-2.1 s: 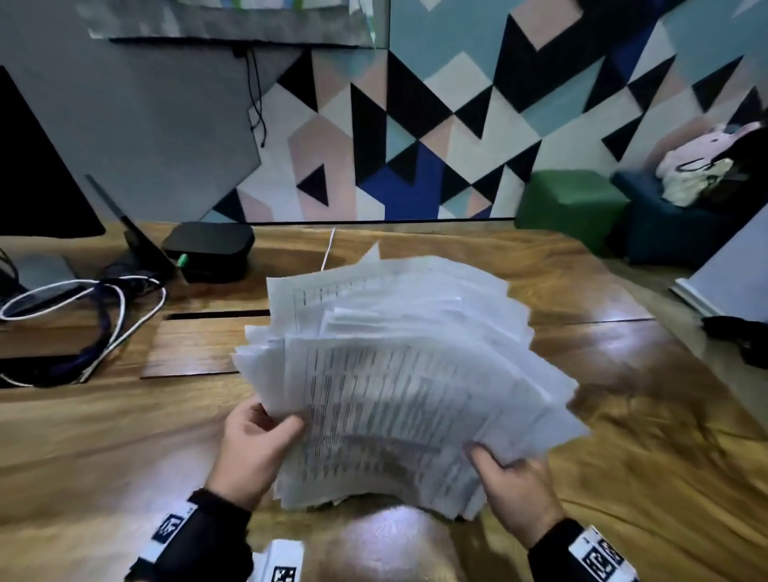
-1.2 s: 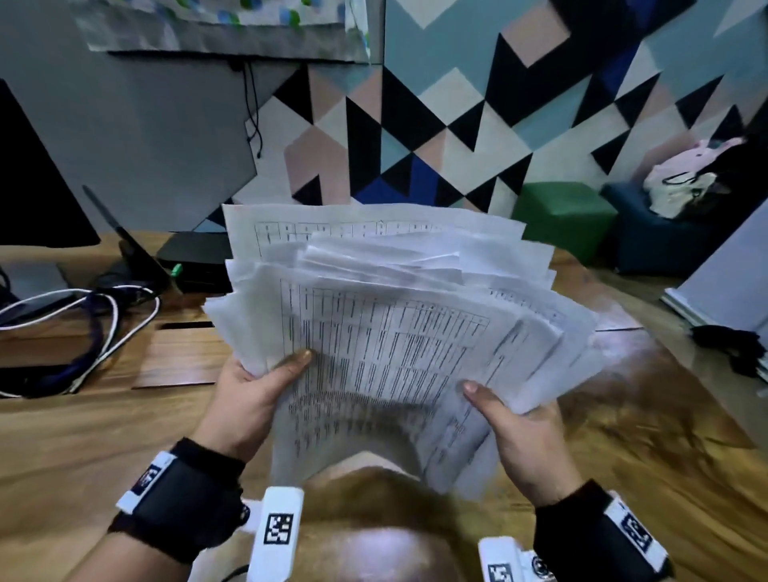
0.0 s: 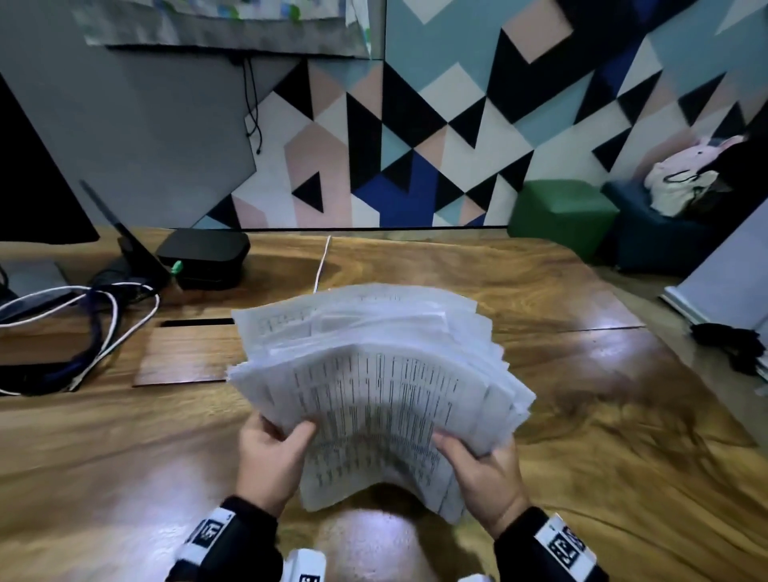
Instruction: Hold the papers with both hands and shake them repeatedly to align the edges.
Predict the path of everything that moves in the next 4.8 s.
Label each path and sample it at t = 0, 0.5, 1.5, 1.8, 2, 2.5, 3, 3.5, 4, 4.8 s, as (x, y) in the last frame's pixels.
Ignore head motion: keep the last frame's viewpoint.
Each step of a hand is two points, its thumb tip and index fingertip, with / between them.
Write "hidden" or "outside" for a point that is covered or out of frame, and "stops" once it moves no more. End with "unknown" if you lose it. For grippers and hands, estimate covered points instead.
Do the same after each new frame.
stack of printed papers: (379, 396) (387, 409) (385, 399) (399, 408) (396, 406) (389, 418) (408, 403) (408, 424) (419, 385) (407, 384)
left hand: (315, 421)/(305, 400) (328, 420)/(319, 421) (350, 399)/(353, 378) (319, 394)/(323, 372) (293, 392)/(292, 374) (303, 448)/(299, 439) (304, 419)/(304, 409) (281, 421)/(288, 408) (305, 428)/(301, 412) (317, 439)/(313, 428)
right hand: (437, 433)/(438, 411) (439, 417)/(441, 410) (477, 380)/(479, 388) (494, 398)/(499, 396) (520, 389)/(508, 370) (478, 453)/(474, 448) (511, 435)/(509, 430) (519, 446)/(518, 442) (530, 418)/(523, 420) (505, 437)/(504, 442)

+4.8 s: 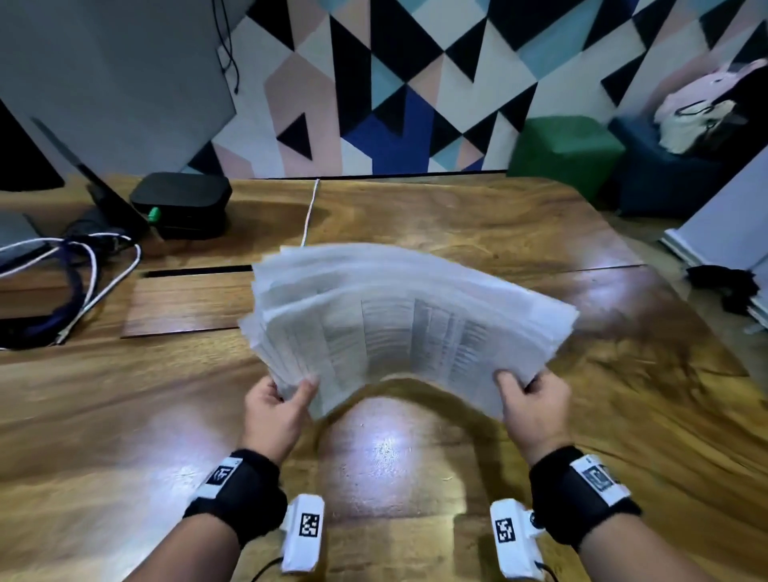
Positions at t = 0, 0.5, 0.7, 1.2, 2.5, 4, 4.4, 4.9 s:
stack of printed papers: (402, 324) (395, 327) (396, 338) (391, 347) (399, 296) (390, 316) (411, 294) (420, 251)
left hand: (311, 381)/(307, 370) (292, 360)/(283, 341) (310, 374)/(305, 362) (297, 365)/(290, 350) (340, 297)/(335, 293) (346, 336)/(331, 315) (357, 396)/(352, 377) (340, 361)/(345, 348)
right hand: (502, 372)/(501, 377) (490, 370)/(491, 364) (476, 365)/(470, 365) (484, 370)/(481, 371) (499, 280)/(513, 242) (446, 333)/(442, 331) (466, 334)/(458, 334) (478, 303)/(467, 292)

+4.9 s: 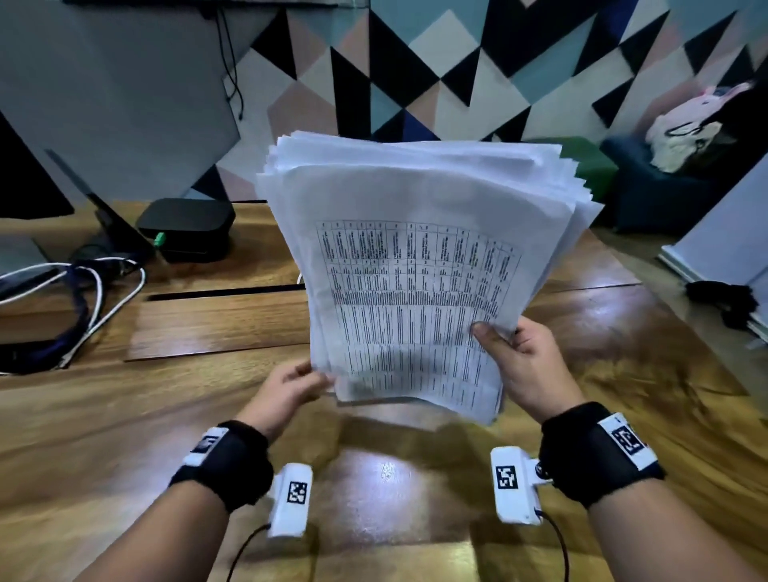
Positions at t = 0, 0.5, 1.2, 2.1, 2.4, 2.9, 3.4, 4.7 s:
stack of printed papers: (418, 276) (396, 348) (398, 317) (393, 322) (400, 324) (386, 318) (344, 295) (388, 367)
left hand: (340, 385)/(345, 372) (343, 368)/(329, 348) (334, 332)/(317, 315) (334, 349)/(322, 334) (333, 366)/(332, 353) (345, 382)/(340, 377) (332, 339)/(330, 324) (294, 378)/(286, 363)
right hand: (475, 327)/(464, 316) (445, 373)/(447, 361) (457, 330)/(462, 322) (439, 348)/(439, 339) (446, 366)/(439, 355) (437, 377)/(435, 385) (466, 349)/(461, 348) (476, 366)/(475, 367)

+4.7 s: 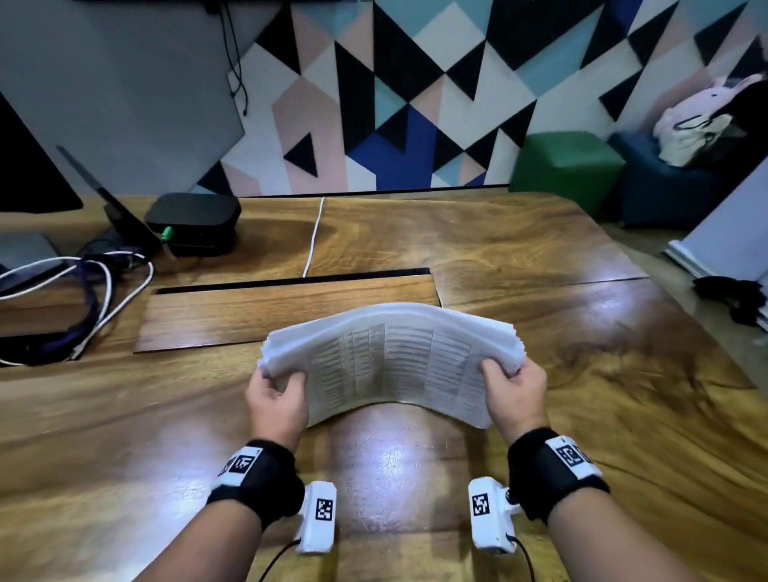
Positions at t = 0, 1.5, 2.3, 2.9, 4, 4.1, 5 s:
stack of printed papers: (394, 358) (384, 366) (390, 367) (383, 372) (404, 295) (396, 316) (390, 353)
left hand: (301, 368)/(293, 354) (291, 390)/(283, 374) (285, 378)/(281, 366) (283, 391)/(275, 377) (346, 307)/(337, 299) (347, 334)/(342, 322) (315, 333)/(316, 311)
right hand: (481, 357)/(480, 358) (478, 371)/(480, 378) (492, 366)/(490, 362) (475, 382)/(473, 372) (471, 311)/(473, 295) (458, 341)/(460, 325) (457, 329)/(464, 310)

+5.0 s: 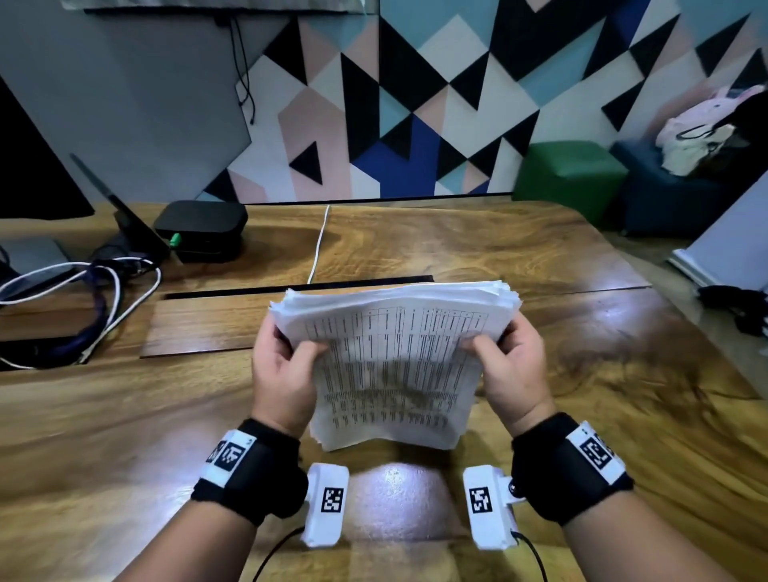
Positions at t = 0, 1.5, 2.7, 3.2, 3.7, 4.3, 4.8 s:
stack of printed papers: (394, 360) (396, 361) (398, 341) (393, 339) (391, 335) (391, 390) (386, 382)
left hand: (321, 339)/(322, 318) (341, 378)/(334, 360) (310, 316)/(273, 272) (310, 298)/(316, 282) (289, 355)/(281, 342) (284, 384)/(286, 373) (280, 360)/(272, 366)
right hand: (460, 337)/(467, 319) (446, 379)/(447, 365) (457, 302)/(452, 279) (473, 338)/(483, 338) (477, 348)/(478, 338) (492, 382)/(488, 383) (493, 365)/(493, 367)

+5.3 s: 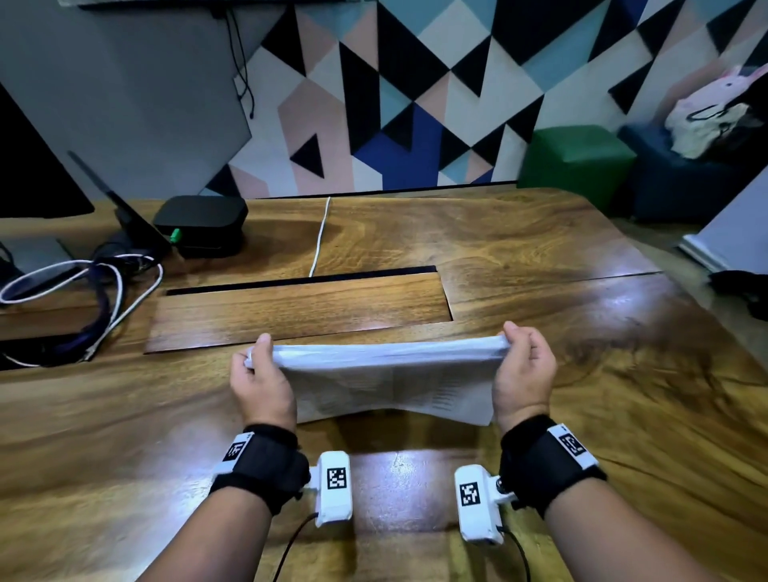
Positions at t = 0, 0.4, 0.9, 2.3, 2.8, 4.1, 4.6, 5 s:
stack of printed papers: (386, 379) (390, 379) (390, 357) (398, 315) (400, 307) (387, 359) stops
left hand: (258, 335)/(262, 364) (293, 384)/(278, 364) (298, 400)/(283, 378) (348, 393)/(359, 380) (314, 340)/(310, 330) (265, 326)/(276, 334) (272, 324)/(277, 335) (261, 317)/(275, 331)
right hand: (515, 325)/(500, 338) (483, 377)/(484, 364) (480, 385)/(478, 367) (471, 303)/(462, 285) (494, 322)/(493, 306) (499, 315)/(495, 342) (503, 311)/(495, 322) (503, 313)/(495, 308)

